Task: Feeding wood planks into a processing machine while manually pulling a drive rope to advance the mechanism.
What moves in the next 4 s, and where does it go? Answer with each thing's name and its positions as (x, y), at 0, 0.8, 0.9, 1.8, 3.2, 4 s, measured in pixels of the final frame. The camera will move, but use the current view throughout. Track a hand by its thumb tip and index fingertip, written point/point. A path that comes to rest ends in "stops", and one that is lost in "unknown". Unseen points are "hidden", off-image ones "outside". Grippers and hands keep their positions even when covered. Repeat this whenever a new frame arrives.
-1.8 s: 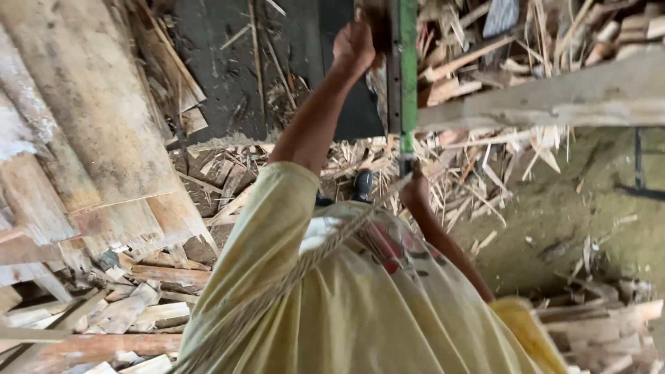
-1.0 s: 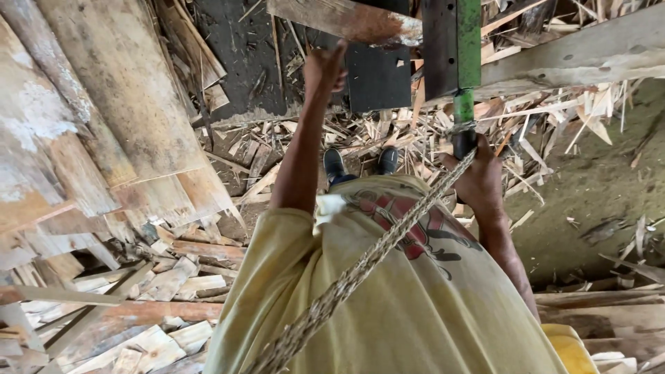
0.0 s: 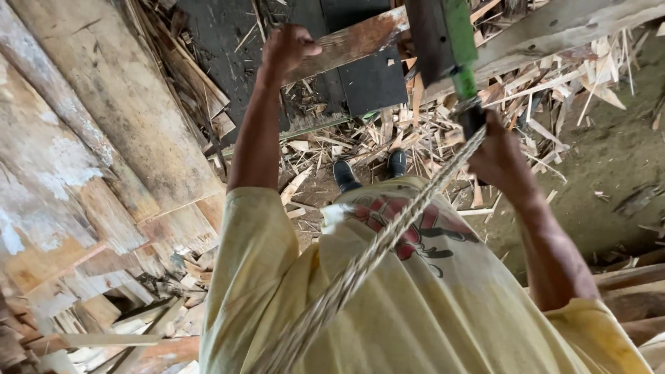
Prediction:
green cutter lever with blade and black handle: (458, 50) (441, 55) (448, 51) (445, 36) (441, 39) (433, 42)
short reddish-brown wood strip: (348, 44) (342, 55) (343, 57) hidden (369, 7) (371, 1)
braided rope: (374, 255) (356, 249) (356, 254) (335, 241) (389, 252) (381, 264)
left hand: (319, 51)/(311, 47) (312, 72)/(314, 64) (316, 77)/(320, 55) unknown
right hand: (478, 135)/(477, 117) (441, 136)/(452, 119) (442, 137)/(451, 121) (440, 132)/(456, 115) (442, 139)/(456, 119) (432, 139)/(444, 123)

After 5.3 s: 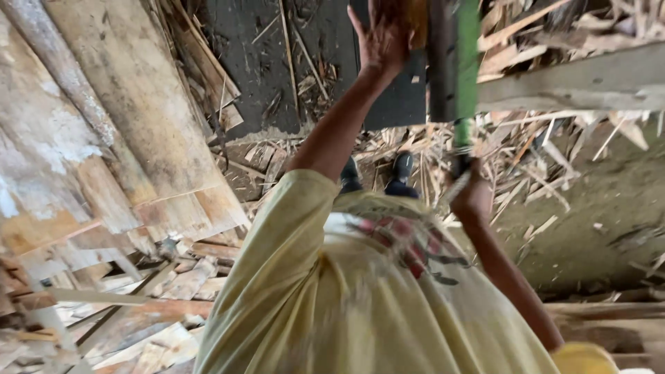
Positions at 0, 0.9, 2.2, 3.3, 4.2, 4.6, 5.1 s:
green cutter lever with blade and black handle: (464, 81) (469, 61) (471, 8) (468, 7) (508, 12) stops
short reddish-brown wood strip: (415, 21) outside hidden hidden hidden hidden hidden
wide pale mottled veneer plank: (52, 119) (52, 119) (52, 119) (52, 119) (52, 119) outside (15, 169)
braided rope: hidden (355, 311) (241, 175) (402, 210) hidden hidden hidden
left hand: (410, 20)/outside (397, 1)/outside unknown
right hand: (454, 156)/(452, 157) (453, 166)/(472, 151) (449, 155)/(459, 141) (461, 124)/(484, 107) (269, 191)/(264, 175) (247, 198)/(241, 181) (152, 205)/(159, 168)

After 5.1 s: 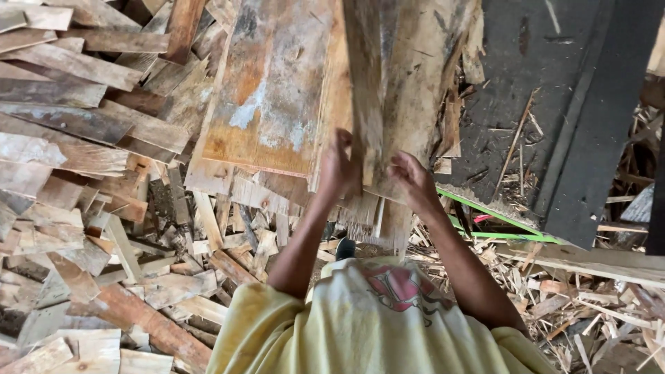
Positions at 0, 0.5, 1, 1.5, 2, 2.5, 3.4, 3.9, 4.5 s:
green cutter lever with blade and black handle: (659, 213) (659, 213) (659, 213) (659, 213) outside outside (660, 246) outside outside
wide pale mottled veneer plank: (362, 78) (447, 120) (556, 170) (576, 208) (620, 189) (618, 187) (610, 201) (602, 198) (612, 184)
braided rope: hidden hidden outside outside outside outside (529, 356) (634, 370) (614, 349)
left hand: (357, 141)/(355, 135) (416, 208)/(394, 177) (474, 251)/(469, 242) (517, 261)/(508, 250) (554, 241)/(548, 236) (574, 212)/(570, 211) (568, 211)/(567, 207) (566, 210)/(565, 203) (569, 215)/(560, 204)
right hand: (389, 171)/(396, 153) (451, 211)/(464, 201) (534, 281)/(544, 262) (554, 298)/(561, 287) outside outside (589, 319)/(605, 310) outside outside

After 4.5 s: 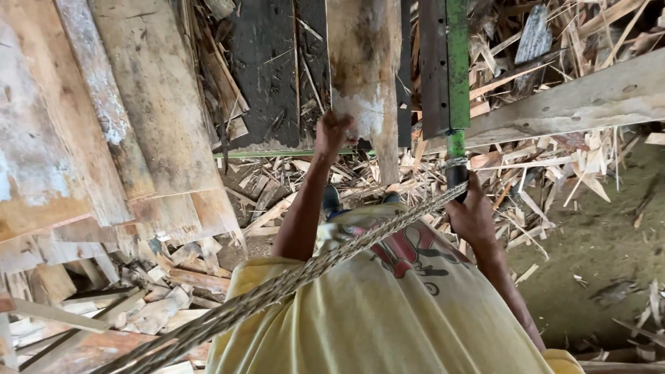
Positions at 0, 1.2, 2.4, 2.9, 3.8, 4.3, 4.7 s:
green cutter lever with blade and black handle: (456, 91) (473, 108) stops
wide pale mottled veneer plank: (365, 68) (307, 55) (251, 34) (338, 29) (353, 96) (347, 82) (367, 80)
braided rope: (291, 280) (243, 268) stops
left hand: (350, 117)/(345, 107) (267, 173)/(255, 178) (229, 141)/(227, 146) (306, 119)/(303, 105) (334, 126)/(335, 123) (336, 111)/(336, 111) (348, 104)/(348, 97)
right hand: (438, 190)/(454, 177) (400, 8)/(402, 3) outside (519, 92)/(524, 73) (409, 182)/(403, 179) (403, 211)/(397, 206) (409, 208)/(403, 200)

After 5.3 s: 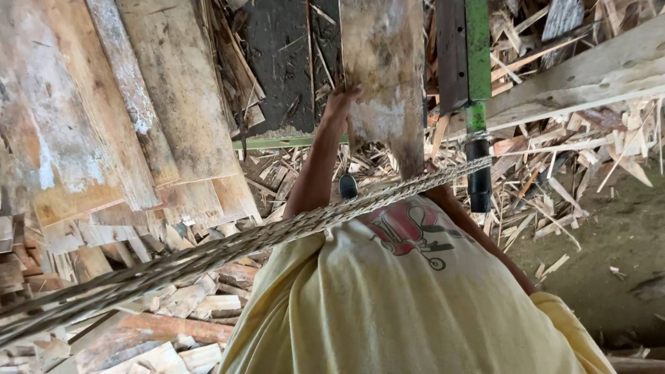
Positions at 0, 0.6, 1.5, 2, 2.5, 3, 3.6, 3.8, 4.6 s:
green cutter lever with blade and black handle: (476, 75) (476, 75) (452, 66) (449, 81) (495, 79) (440, 85) (465, 59) (467, 56) (458, 60)
wide pale mottled veneer plank: (382, 68) (249, 50) (241, 54) (239, 60) (244, 55) (237, 48) (319, 48) (330, 73) (307, 73)
braided rope: (255, 239) (255, 239) (343, 257) (323, 262) (408, 259) (266, 244) (241, 243) (245, 242) (247, 249)
left hand: (363, 87)/(360, 77) (341, 79)/(340, 78) (313, 79)/(312, 75) (318, 70)/(315, 71) (317, 72)/(318, 71) (311, 72)/(312, 71) (308, 79)/(310, 78) (285, 97)/(286, 89) (308, 148)/(309, 122)
right hand: (434, 167)/(431, 154) (499, 127)/(493, 118) (443, 163)/(453, 139) (445, 166)/(459, 139) (481, 153)/(492, 129) (434, 169)/(441, 156) (458, 168)/(460, 154) (460, 173)/(463, 156) (454, 178)/(458, 159)

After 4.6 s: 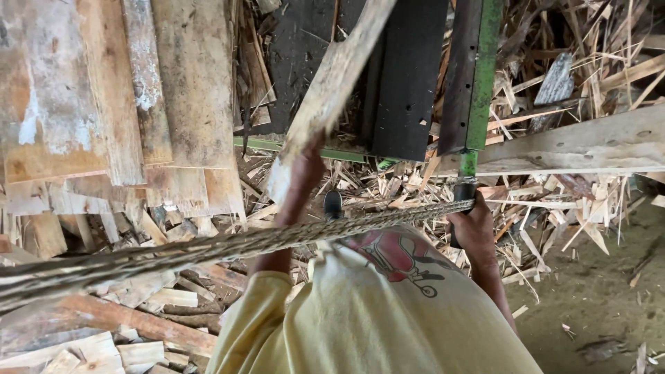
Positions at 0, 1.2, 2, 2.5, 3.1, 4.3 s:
green cutter lever with blade and black handle: (478, 106) (475, 113) (472, 143) (497, 139) (460, 143) (484, 117)
wide pale mottled veneer plank: (330, 88) (269, 125) (248, 89) (265, 71) (261, 70) (370, 98)
braided rope: (239, 244) (246, 279) (340, 302) (372, 297) (289, 264) (248, 263)
left hand: (316, 158)/(322, 134) (272, 170)/(280, 163) (147, 117)/(161, 120) (162, 91)/(169, 89) (162, 93)/(171, 94) (339, 145)/(339, 143)
right hand: (452, 213)/(458, 196) (449, 212)/(457, 197) (447, 219)/(462, 202) (487, 211)/(495, 204) (445, 212)/(453, 198) (453, 202)/(460, 197)

